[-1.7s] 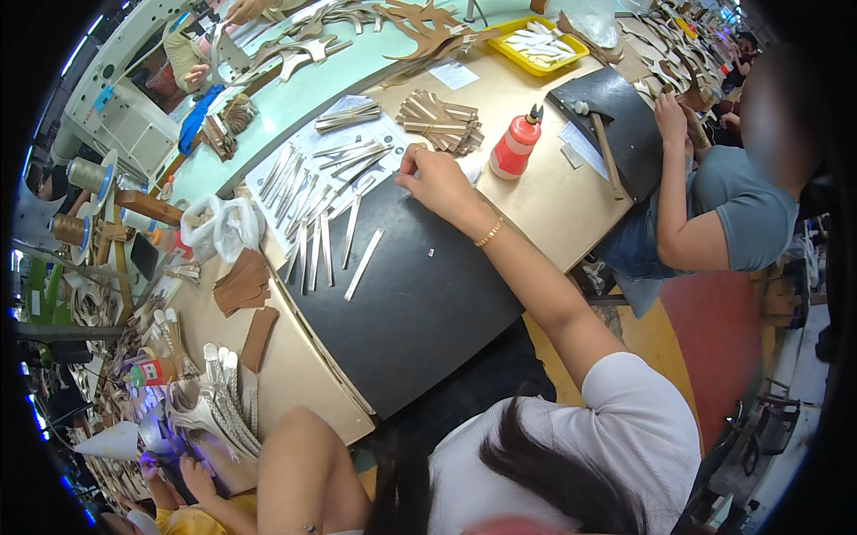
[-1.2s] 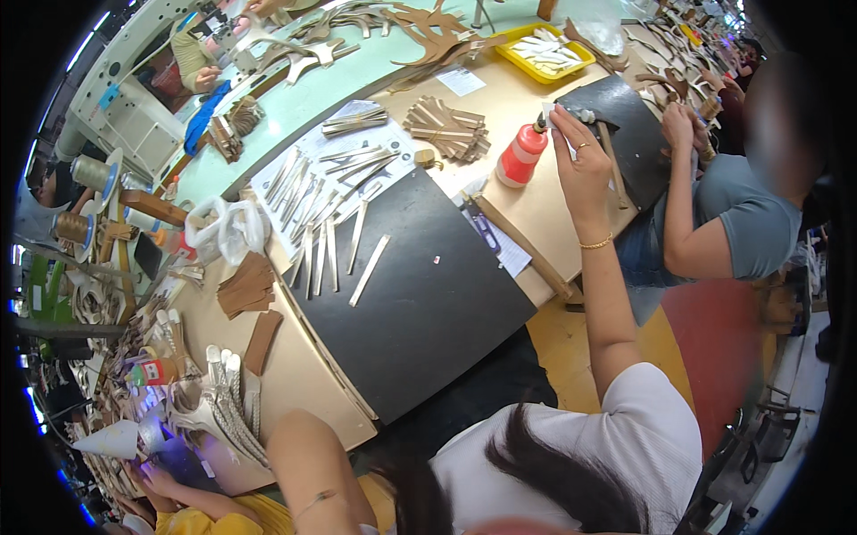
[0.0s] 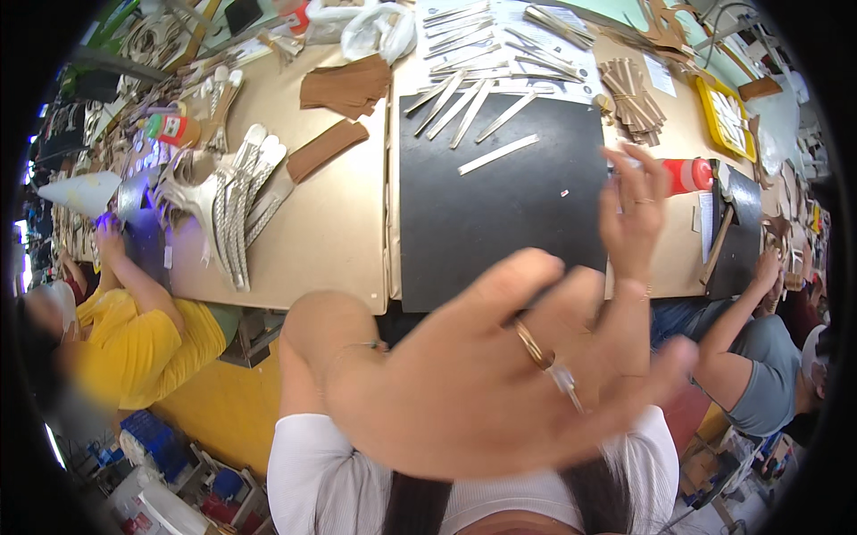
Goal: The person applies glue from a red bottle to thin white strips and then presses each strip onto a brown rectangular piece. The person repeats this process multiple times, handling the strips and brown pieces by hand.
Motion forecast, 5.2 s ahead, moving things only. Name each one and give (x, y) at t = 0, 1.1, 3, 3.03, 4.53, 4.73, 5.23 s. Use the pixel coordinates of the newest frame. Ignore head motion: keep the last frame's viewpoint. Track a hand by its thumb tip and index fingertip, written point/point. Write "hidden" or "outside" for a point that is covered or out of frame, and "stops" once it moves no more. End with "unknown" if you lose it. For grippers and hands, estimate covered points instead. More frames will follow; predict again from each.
thin white strip: hidden hidden (474, 158) (456, 142) (545, 216) (526, 246) (464, 246)
stack of brown rectangular pieces: hidden hidden (351, 98) (351, 99) (486, 235) (476, 230) (476, 230)
left hand: (577, 360)/(639, 345) (316, 165)/(308, 156) (319, 100)/(302, 98) (319, 99)/(303, 96) (462, 248)/(457, 223) (444, 271)/(442, 246) (450, 286)/(441, 252)
right hand: (610, 182)/(603, 155) (452, 35)/(458, 38) (472, 140)/(465, 144) (451, 128)/(445, 134) (547, 210)/(536, 203) (525, 240)/(522, 239) (466, 238)/(474, 244)

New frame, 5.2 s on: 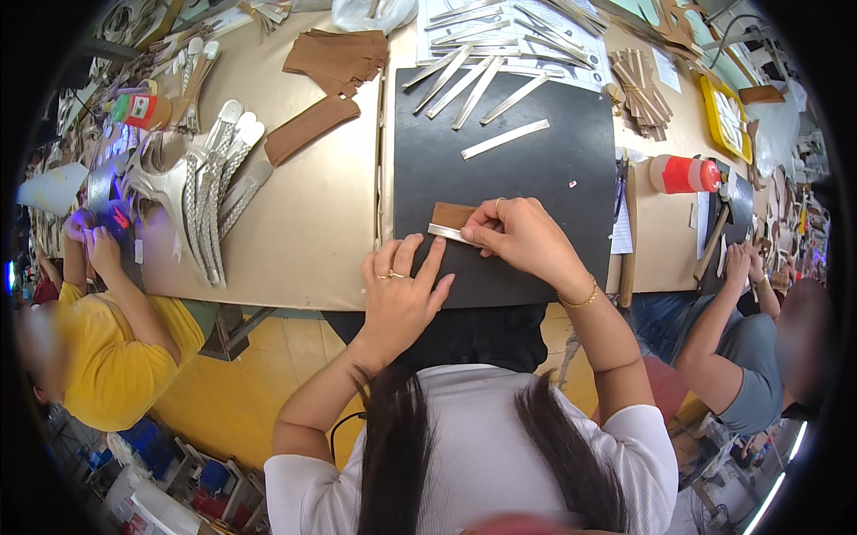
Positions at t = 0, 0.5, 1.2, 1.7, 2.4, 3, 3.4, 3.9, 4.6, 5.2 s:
thin white strip: (463, 237) (463, 236) (477, 240) (473, 236) (469, 238) (469, 237) (473, 239) (481, 244) (560, 215) (589, 164)
brown rectangular piece: (457, 219) (457, 219) (457, 219) (457, 219) (457, 219) (472, 225) (471, 228) (477, 234) (565, 198) hidden
left hand: (446, 278)/(438, 242) (443, 282)/(439, 244) (444, 277)/(445, 246) (449, 273)/(452, 231) (469, 284)/(485, 240) (461, 233)/(466, 210) (462, 236)/(468, 214) (462, 240)/(471, 219) (455, 261)/(461, 232) (492, 295)/(494, 253)
right hand: (467, 229)/(474, 234) (469, 227)/(476, 234) (516, 245)/(520, 247) (518, 238)/(523, 238) (510, 262)/(508, 245) (491, 232)/(500, 217) (491, 231)/(503, 222) (486, 251)/(498, 240) (582, 232)/(588, 217) outside

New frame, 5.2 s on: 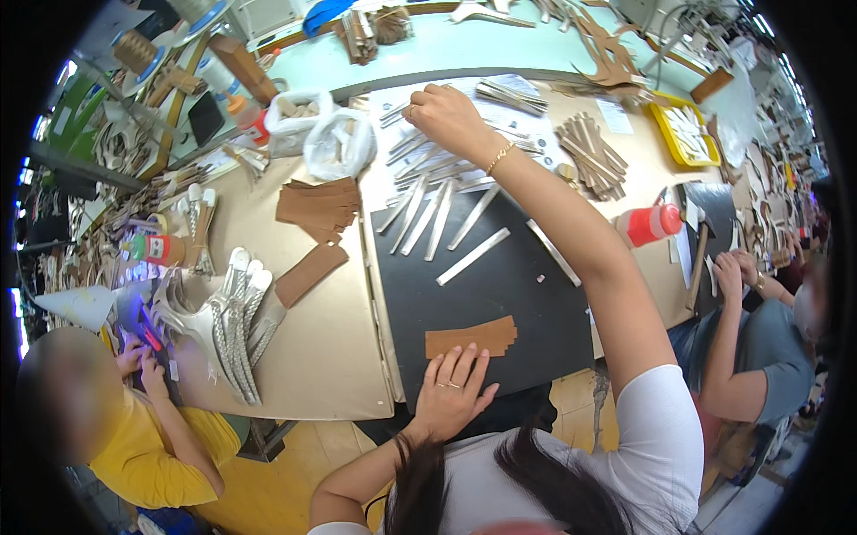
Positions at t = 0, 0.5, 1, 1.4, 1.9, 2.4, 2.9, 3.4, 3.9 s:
thin white strip: hidden (392, 108) (482, 229) (463, 347) (439, 353) (440, 351) (467, 351) stops
left hand: (492, 385)/(485, 352) (496, 385)/(488, 353) (490, 384)/(482, 350) (460, 389)/(443, 357) (463, 389)/(443, 358) (460, 388)/(443, 371) (460, 384)/(443, 355) (461, 382)/(449, 346) (471, 386)/(472, 347)
right hand: (416, 118)/(416, 118) (398, 102)/(396, 95) (483, 200)/(466, 179) (469, 342)/(469, 333) (450, 348)/(454, 339) (450, 348)/(456, 339) (509, 345)/(514, 341) (507, 341)/(511, 338) (512, 363)/(498, 347)

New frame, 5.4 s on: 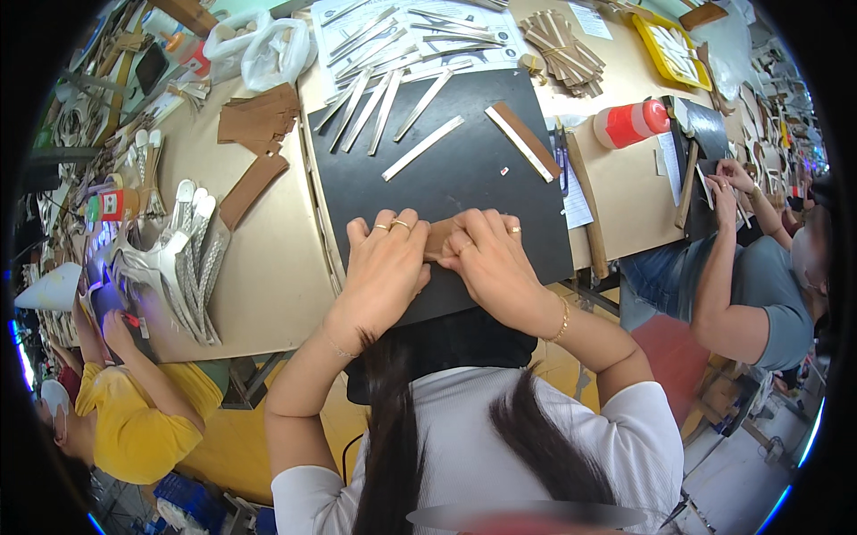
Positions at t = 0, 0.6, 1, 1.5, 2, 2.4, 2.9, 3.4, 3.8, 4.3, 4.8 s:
thin white strip: (433, 261) (516, 149) stops
thin white strip: hidden hidden hidden outside (438, 169) (428, 247) (414, 250) (413, 250) (427, 247) stops
brown rectangular piece: (437, 246) (523, 142) stops
left hand: (420, 271)/(423, 237) (451, 306)/(434, 243) (474, 304)/(464, 265) (475, 303)/(468, 267) (457, 300)/(444, 255) (421, 305)/(398, 267) (430, 306)/(402, 267) (436, 312)/(416, 269) (434, 300)/(412, 263) (447, 291)/(410, 245) (455, 299)/(428, 245)
right hand: (448, 257)/(455, 244) (558, 162)/(566, 150) (388, 21)/(390, 22) (337, 1)/outside (433, 176)/(425, 165) (437, 243)/(440, 236) (422, 246)/(427, 238) (418, 247)/(428, 239) (452, 238)/(456, 232) (462, 232)/(468, 225) (466, 234)/(475, 225)

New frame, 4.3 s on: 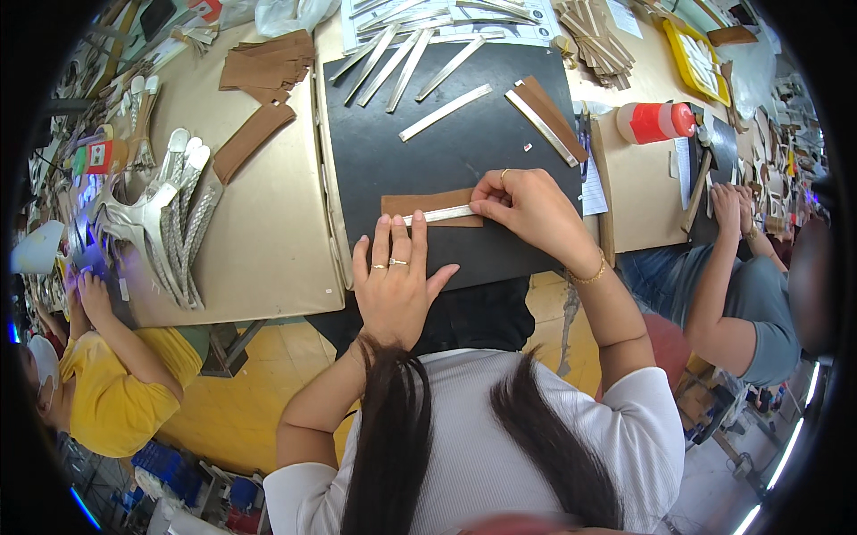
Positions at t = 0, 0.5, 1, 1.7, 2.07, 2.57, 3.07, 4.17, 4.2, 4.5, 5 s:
thin white strip: (439, 214) (437, 217) (443, 214) (424, 222) (523, 145) (538, 132) stops
thin white strip: hidden hidden hidden hidden hidden outside outside (404, 223) (405, 223) (402, 218) (427, 219)
brown rectangular piece: (433, 202) (433, 202) (433, 202) (424, 208) (533, 135) (547, 124) stops
left hand: (452, 266)/(419, 213) (459, 275)/(439, 215) (446, 250)/(424, 207) (406, 231)/(396, 201) (410, 239)/(396, 201) (452, 261)/(451, 230) (458, 260)/(453, 230) (428, 277)/(403, 237) (428, 277)/(403, 237) (427, 276)/(403, 236) (419, 263)/(408, 235)
right hand: (476, 205)/(482, 198) (479, 208)/(489, 199) (487, 187)/(486, 170) (458, 222)/(461, 215) (553, 160)/(560, 146) (398, 1)/outside outside (414, 220)/(421, 213) (414, 220)/(422, 214) (412, 216)/(420, 211) (457, 225)/(453, 208)

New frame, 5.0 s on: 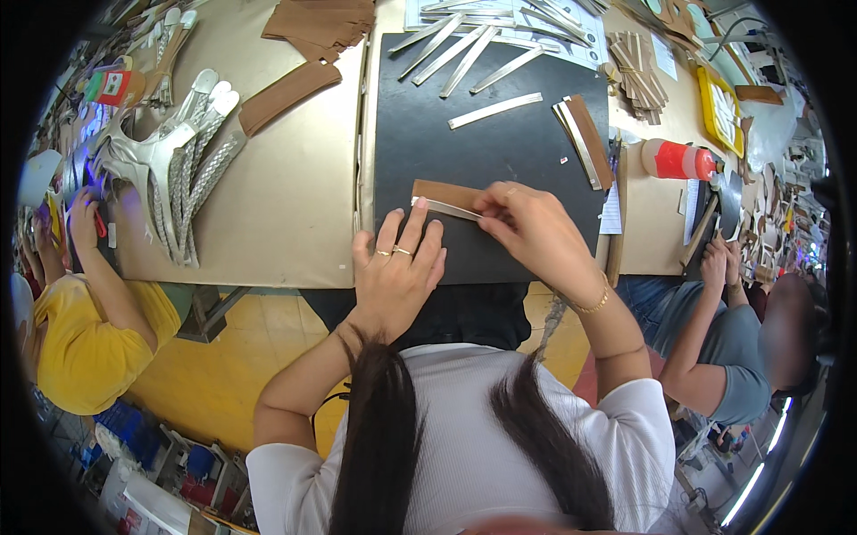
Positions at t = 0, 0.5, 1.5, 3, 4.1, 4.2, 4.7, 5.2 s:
thin white strip: (455, 210) (461, 212) (455, 212) (471, 220) (581, 143) stops
thin white strip: hidden hidden hidden hidden hidden hidden outside (472, 151)
brown rectangular piece: (453, 195) (453, 195) (453, 195) (475, 208) (590, 138) stops
stack of brown rectangular pieces: hidden hidden hidden hidden (495, 188) (462, 192) stops
left hand: (436, 252)/(433, 223) (446, 244)/(439, 202) (458, 261)/(465, 214) (463, 207)/(463, 196) (477, 217)/(481, 179) (484, 256)/(486, 194) (485, 270)/(486, 212) (460, 270)/(455, 220)
right hand: (485, 221)/(484, 204) (513, 219)/(517, 217) (523, 250)/(514, 225) (486, 213)/(494, 206) (612, 144)/(619, 137) (600, 99)/(605, 93) outside (492, 155)/(482, 144)

